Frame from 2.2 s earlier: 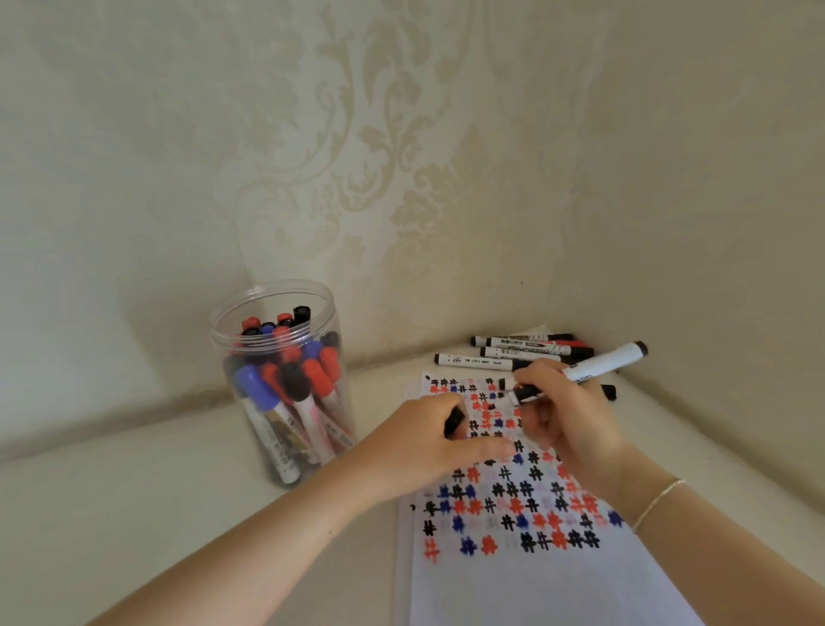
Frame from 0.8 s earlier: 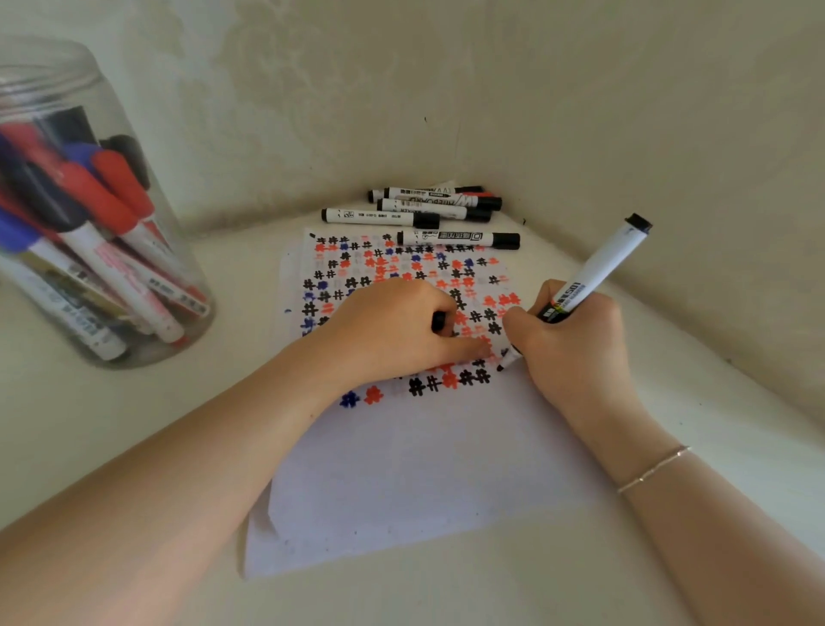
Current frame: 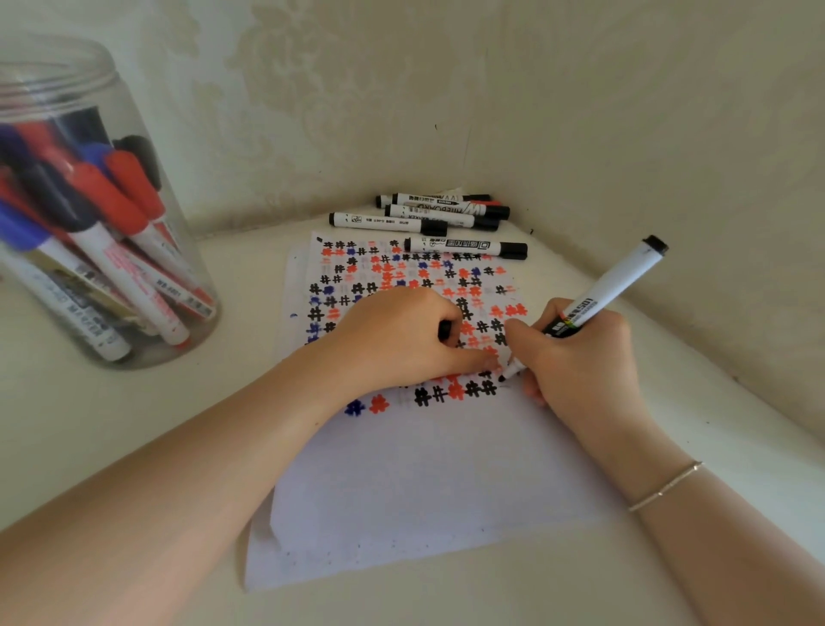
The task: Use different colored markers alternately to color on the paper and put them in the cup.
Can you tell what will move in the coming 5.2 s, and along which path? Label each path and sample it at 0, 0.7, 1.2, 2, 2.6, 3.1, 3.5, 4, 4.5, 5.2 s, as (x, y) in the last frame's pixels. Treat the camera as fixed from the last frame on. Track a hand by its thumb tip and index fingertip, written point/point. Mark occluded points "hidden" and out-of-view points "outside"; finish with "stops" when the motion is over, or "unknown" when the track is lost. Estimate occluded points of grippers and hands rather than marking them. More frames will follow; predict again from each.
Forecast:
black-capped marker with dark label: (586, 306) (571, 304) (615, 317) (562, 315) (515, 317) (454, 172) outside outside outside hidden
white marker with black cap: (451, 205) (451, 205) (451, 205) (451, 205) (451, 205) (451, 205) (451, 205) (309, 146) (214, 96) (167, 105)
left hand: (501, 356)/(444, 352) (502, 356)/(444, 353) (483, 319)/(482, 331) (515, 337)/(517, 336) (489, 268)/(458, 343) (421, 120)/(417, 150) outside unknown
right hand: (517, 330)/(535, 351) (514, 334)/(529, 346) (566, 280)/(570, 304) (528, 270)/(532, 313) (552, 272)/(580, 337) (523, 166)/(551, 192) (316, 134)/(334, 146) (309, 151)/(303, 141) (192, 66)/(179, 56) (137, 69)/(137, 72)

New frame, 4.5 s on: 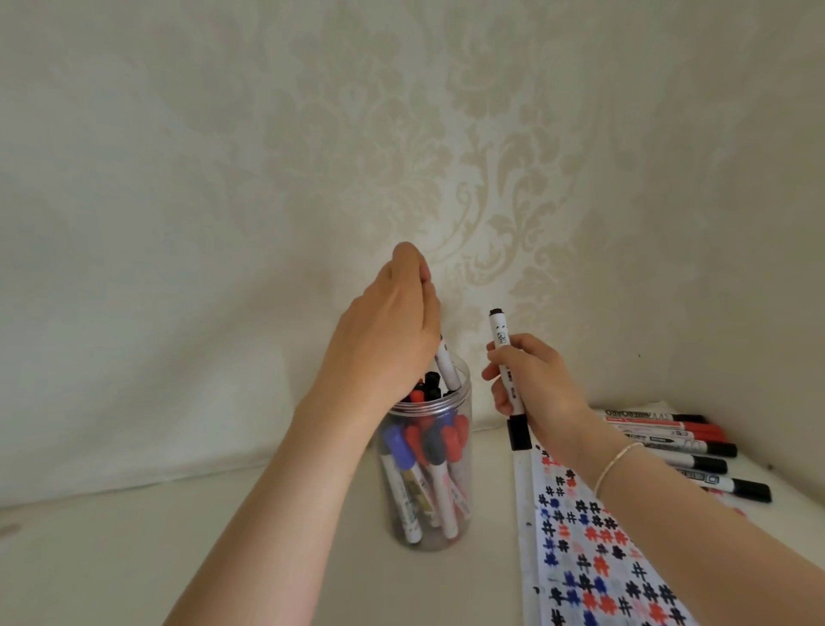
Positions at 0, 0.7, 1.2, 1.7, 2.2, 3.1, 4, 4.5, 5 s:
white marker with black cap: (508, 378) (490, 392) (621, 395) (688, 429) (788, 458) outside outside outside outside
left hand: (427, 271)/(424, 281) (461, 361)/(444, 374) (592, 367)/(578, 352) (674, 455)/(682, 472) (711, 473)/(686, 488) outside/(730, 603) outside/(734, 607) outside/(732, 606) (753, 579)/(745, 554)
right hand: (491, 356)/(484, 350) (468, 364)/(467, 365) (594, 343)/(614, 369) (645, 364)/(654, 419) (731, 411)/(712, 451) (818, 609)/outside (815, 608)/outside (818, 614)/outside outside

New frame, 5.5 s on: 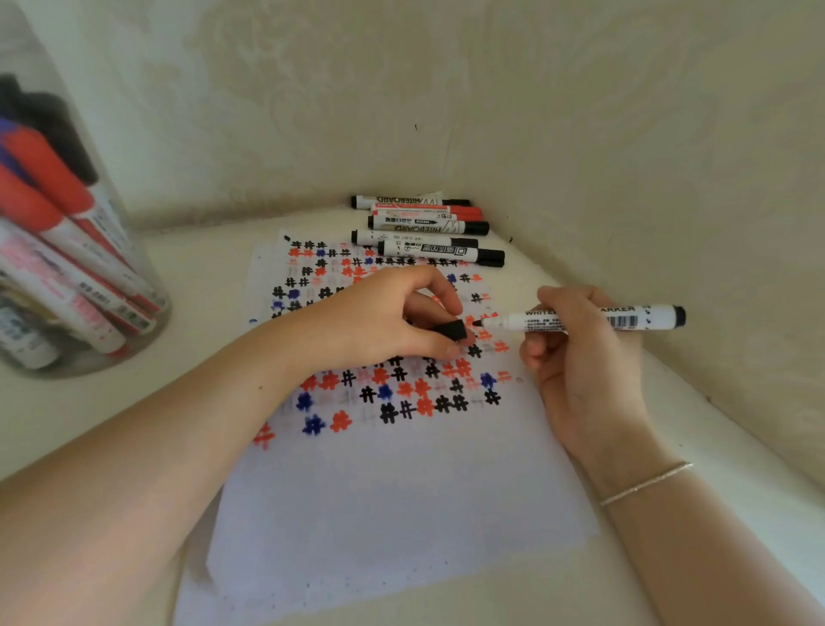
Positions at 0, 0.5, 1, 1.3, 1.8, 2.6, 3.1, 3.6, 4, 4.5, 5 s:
white marker with black cap: (580, 320) (542, 316) (485, 307) (468, 310) (468, 286) hidden outside (2, 101) hidden hidden hidden
white marker with black cap: (414, 240) (414, 240) (414, 240) (414, 240) (414, 240) (429, 240) (258, 109) (226, 114) (373, 120) (449, 200) (500, 271)
left hand: (468, 354)/(466, 315) (476, 344)/(489, 316) (442, 273)/(433, 305) (458, 272)/(443, 302) (447, 257)/(434, 267) unknown
right hand: (536, 292)/(566, 313) (500, 286)/(516, 312) (540, 274)/(523, 318) (528, 275)/(532, 327) (525, 257)/(544, 309) (377, 242)/(370, 207) (224, 100)/(224, 75) (209, 10)/(211, 15) (393, 55)/(400, 52) (395, 142)/(393, 189) (465, 240)/(478, 279)

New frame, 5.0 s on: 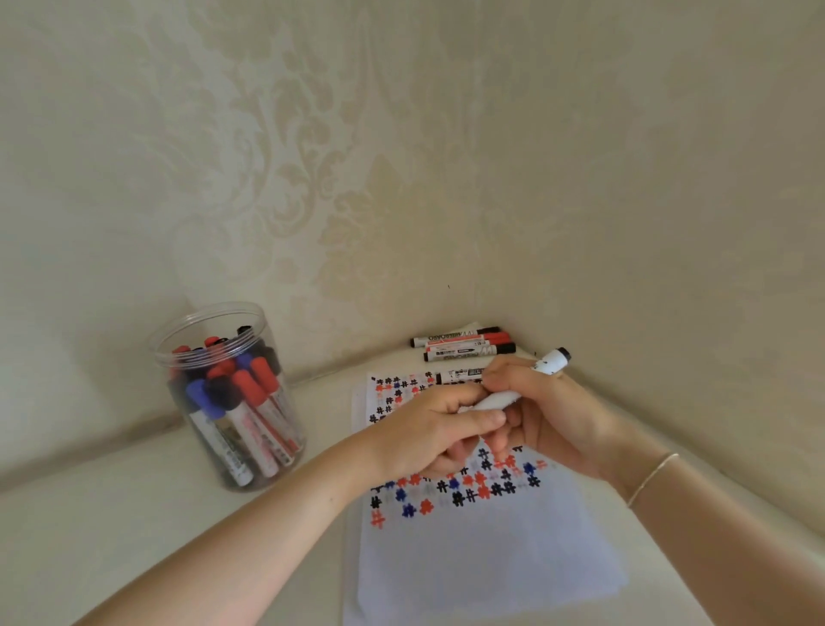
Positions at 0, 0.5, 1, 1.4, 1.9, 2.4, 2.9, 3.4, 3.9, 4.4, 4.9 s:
white marker with black cap: (507, 392) (591, 368) (620, 411) (593, 417) (593, 415) (586, 414) (586, 418) (591, 414) (625, 414) (601, 411) (567, 421)
left hand: (504, 412)/(511, 432) (480, 412)/(455, 409) (536, 450)/(491, 454) (540, 457)/(493, 452) (539, 457)/(493, 453) (540, 457)/(493, 454) (540, 459)/(493, 453) (540, 458)/(492, 454) (542, 463)/(511, 431) (520, 431)/(516, 397) (527, 442)/(525, 419)
right hand: (477, 380)/(486, 403) (564, 349)/(557, 362) (561, 400)/(573, 414) (555, 434)/(572, 450) (558, 435)/(571, 446) (557, 431)/(582, 441) (551, 437)/(568, 451) (556, 432)/(569, 439) (564, 388)/(578, 401) (577, 389)/(586, 405) (550, 399)/(578, 426)

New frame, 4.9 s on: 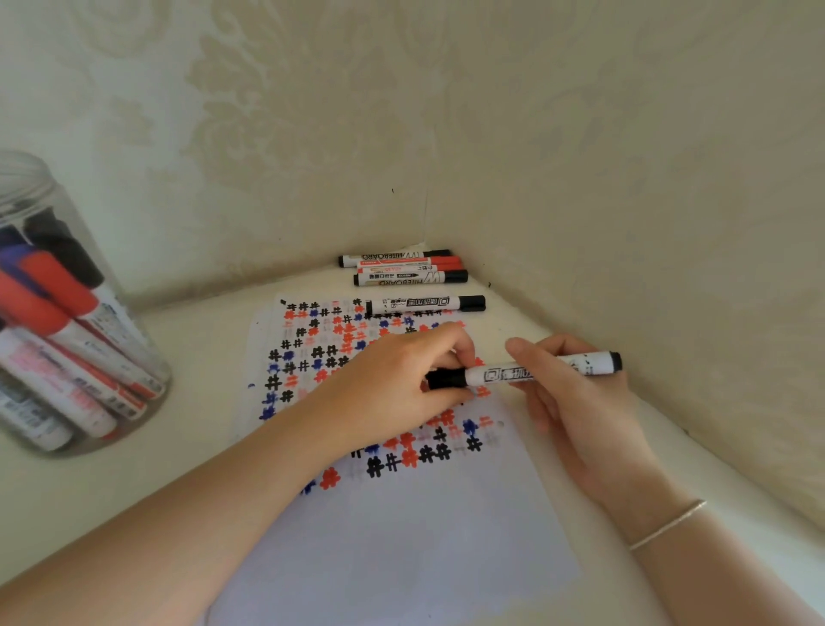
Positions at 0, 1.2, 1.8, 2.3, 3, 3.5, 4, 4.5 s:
white marker with black cap: (525, 370) (477, 365) (356, 178) outside outside outside outside outside
white marker with black cap and bold logo: (425, 306) (425, 306) (425, 306) (432, 304) (115, 196) (86, 179) (39, 141) (115, 189)
left hand: (473, 394)/(473, 365) (452, 326)/(435, 358) (336, 121)/(318, 130) outside outside outside outside outside
right hand: (508, 344)/(539, 378) (486, 349)/(506, 383) (424, 171)/(406, 213) (386, 318)/(371, 289) (48, 148)/(69, 150) (69, 174)/(44, 152) (79, 207)/(92, 181) (26, 182)/(70, 217)

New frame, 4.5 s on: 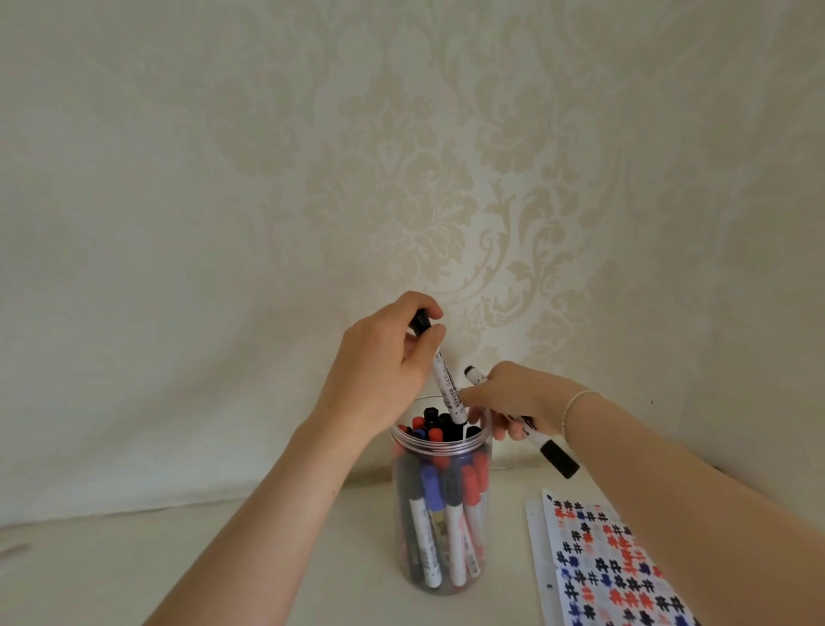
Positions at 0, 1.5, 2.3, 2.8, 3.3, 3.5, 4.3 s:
white marker with black cap: (441, 369) (445, 410) hidden hidden hidden hidden hidden
white marker with black cap and bold logo: (521, 421) (518, 450) (642, 390) (712, 460) outside outside outside
left hand: (439, 325)/(443, 318) (458, 396)/(454, 366) (654, 418)/(628, 447) (735, 505)/(743, 503) (702, 565)/(684, 579) outside outside
right hand: (457, 401)/(474, 423) (469, 408)/(464, 422) (641, 334)/(639, 373) (665, 455)/(690, 462) (813, 504)/(787, 503) (806, 600)/outside outside

